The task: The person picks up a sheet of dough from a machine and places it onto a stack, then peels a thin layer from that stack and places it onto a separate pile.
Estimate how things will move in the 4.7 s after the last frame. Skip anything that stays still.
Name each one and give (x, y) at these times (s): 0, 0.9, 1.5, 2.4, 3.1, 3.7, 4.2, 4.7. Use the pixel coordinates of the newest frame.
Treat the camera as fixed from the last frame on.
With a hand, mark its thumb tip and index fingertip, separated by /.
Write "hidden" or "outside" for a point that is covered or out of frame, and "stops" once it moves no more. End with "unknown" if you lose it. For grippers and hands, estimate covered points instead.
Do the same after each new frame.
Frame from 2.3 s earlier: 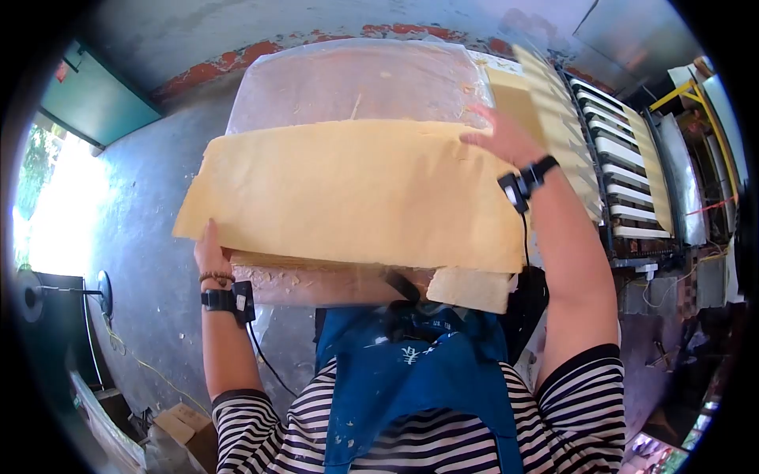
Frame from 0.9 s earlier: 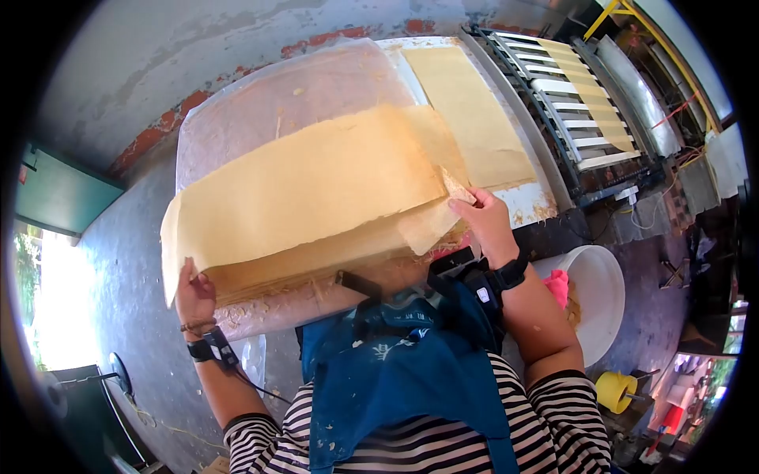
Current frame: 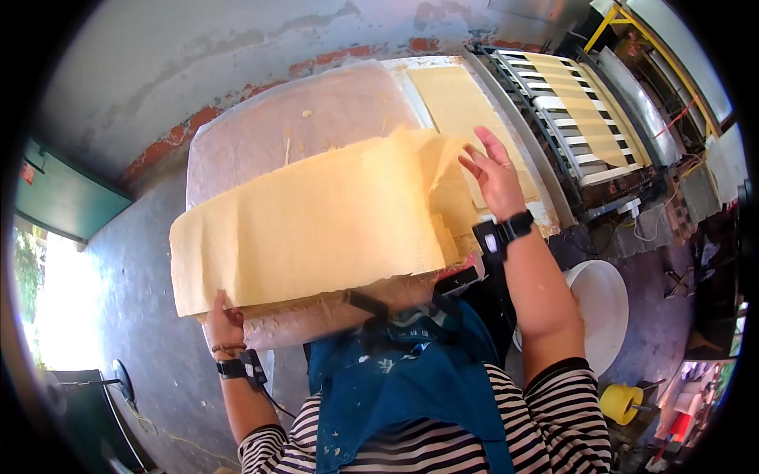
long yellow dough sheet: (311, 225) (332, 220) (358, 211) stops
small torn dough piece: (448, 178) (517, 180) (502, 187) hidden hidden hidden hidden hidden
long yellow dough sheet: hidden hidden hidden (482, 133) (478, 139) (486, 130) (529, 199) (412, 109)
left hand: (219, 291)/(222, 295) (229, 285)/(243, 303) (338, 261)/(341, 268) (348, 254)/(351, 262) (344, 254)/(349, 262) (393, 195)/(392, 190) (532, 214)/(542, 204) (264, 86)/(281, 73)
right hand: (483, 148)/(478, 138) (514, 195)/(512, 186) (519, 202)/(512, 205) (496, 204)/(489, 208) (498, 198)/(488, 201) (510, 176)/(503, 177) (574, 243)/(556, 230) (569, 219)/(557, 210)

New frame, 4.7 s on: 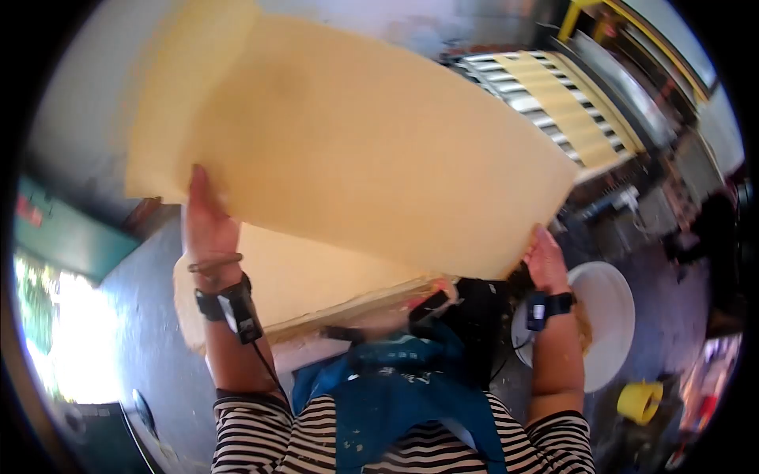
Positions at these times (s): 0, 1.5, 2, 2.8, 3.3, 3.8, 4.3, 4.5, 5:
long yellow dough sheet: (356, 148) (322, 254) stops
long yellow dough sheet: hidden hidden (561, 124) (451, 156) (450, 157) (446, 145) (452, 145) (476, 166) (508, 248)
left hand: (200, 170)/(215, 151) (232, 285)/(238, 287) (246, 272)/(252, 276) (265, 264)/(271, 268) (275, 263)/(280, 266) (284, 233)/(291, 238) (318, 244)/(321, 242) (396, 238)/(397, 202) (475, 238)/(499, 228)
right hand: (540, 232)/(528, 222) (499, 221)/(494, 223) (491, 215)/(491, 224) (485, 211)/(479, 217) (485, 206)/(472, 212) (493, 176)/(470, 183) (482, 178)/(472, 180) (501, 194)/(485, 191) (524, 255)/(500, 250)

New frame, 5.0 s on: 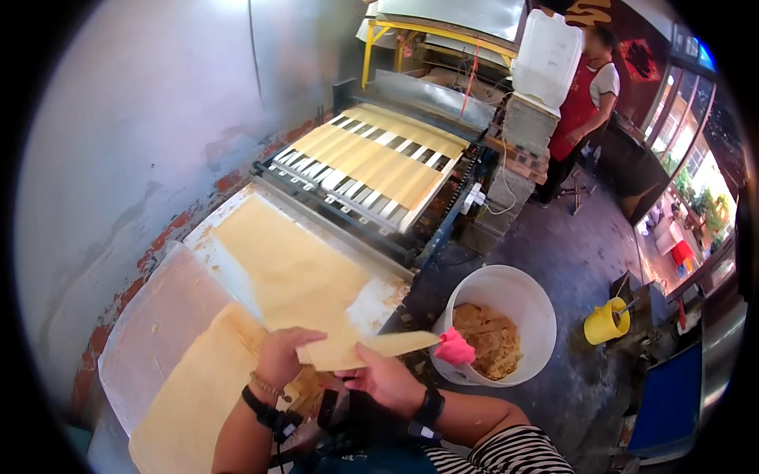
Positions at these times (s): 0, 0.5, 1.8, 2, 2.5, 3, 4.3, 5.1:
long yellow dough sheet: (344, 346) (169, 309) (175, 465) outside (137, 456) (114, 420) (223, 390) (223, 390)
left hand: (310, 354)/(323, 338) (72, 382)/(74, 366) outside outside outside/(207, 466) unknown
right hand: (358, 347)/(339, 350) (384, 317)/(379, 312) (172, 421)/(151, 410) unknown

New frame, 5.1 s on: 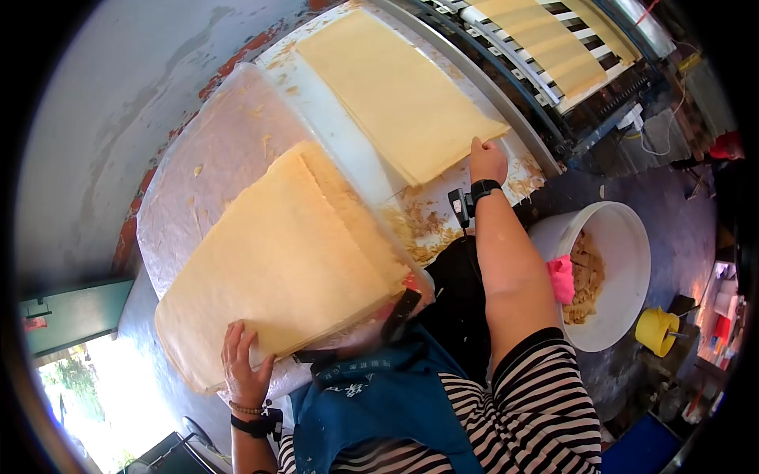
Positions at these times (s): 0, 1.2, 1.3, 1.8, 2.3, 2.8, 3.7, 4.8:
long yellow dough sheet: (397, 97) (474, 285) (503, 296) (225, 163) (236, 291) (241, 291) (247, 299) (231, 303)
left hand: (269, 358)/(253, 334) (433, 308)/(457, 288) (457, 306)/(478, 294) (68, 331)/(67, 301) (189, 380)/(194, 376) (191, 383)/(199, 380) (304, 345)/(278, 322) (273, 365)/(234, 336)
right hand: (472, 140)/(477, 152) (541, 316)/(516, 295) (553, 336)/(533, 304) (552, 280)/(550, 248) (317, 245)/(321, 227) (314, 245)/(319, 204) (288, 243)/(295, 240) (283, 309)/(278, 296)

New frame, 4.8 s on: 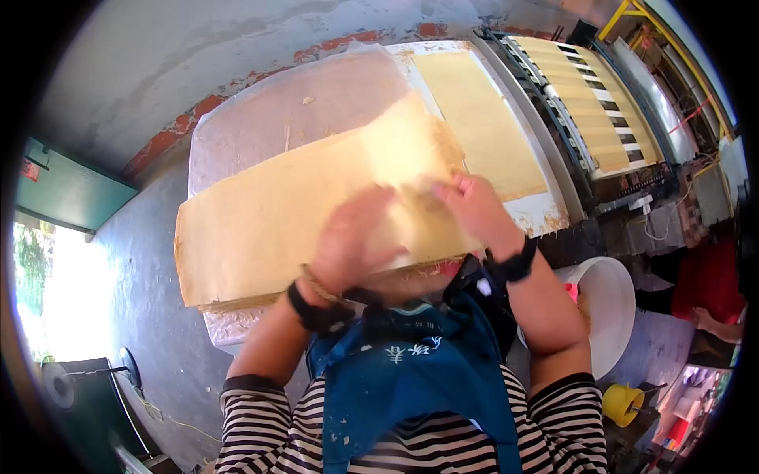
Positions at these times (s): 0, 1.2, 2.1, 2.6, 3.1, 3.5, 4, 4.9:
long yellow dough sheet: (314, 207) (343, 122) (317, 216) (323, 205) (347, 203) stops
long yellow dough sheet: hidden hidden hidden (485, 124) (485, 124) (485, 123) (487, 118) (585, 198)
right hand: (433, 194)/(424, 188) (313, 274)/(311, 263) (384, 257)/(359, 216) (443, 239)/(445, 208) (527, 207)/(513, 214) (515, 190)/(499, 196) (504, 172)/(498, 174) (570, 267)/(555, 245)

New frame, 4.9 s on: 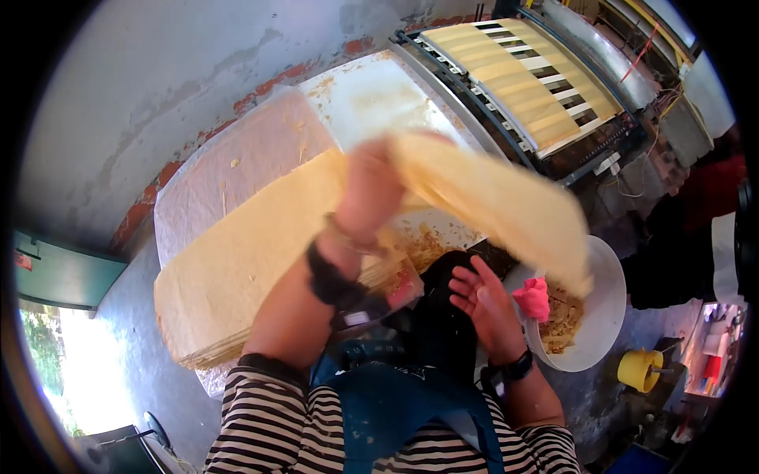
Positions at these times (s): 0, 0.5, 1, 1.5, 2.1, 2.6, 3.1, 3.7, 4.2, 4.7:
long yellow dough sheet: (492, 201) (232, 221) (234, 284) (224, 289) (171, 300) (148, 252) (176, 242) (173, 272) (250, 273) (235, 276)
left hand: (429, 150)/(439, 148) (129, 287)/(133, 275) (179, 343)/(188, 348) (180, 347)/(191, 357) (163, 345)/(149, 332) (257, 310)/(251, 304) (109, 323)/(104, 317) (111, 348)/(106, 343) (173, 290)/(162, 275) (221, 334)/(220, 315)
right hand: (484, 286)/(475, 260) (427, 203)/(424, 191) (343, 219)/(351, 215) (350, 223)/(353, 209) (131, 284)/(97, 281) (39, 260)/(35, 221) (188, 201)/(206, 183) (292, 191)/(296, 170) (330, 203)/(338, 199) (338, 210)/(345, 204)

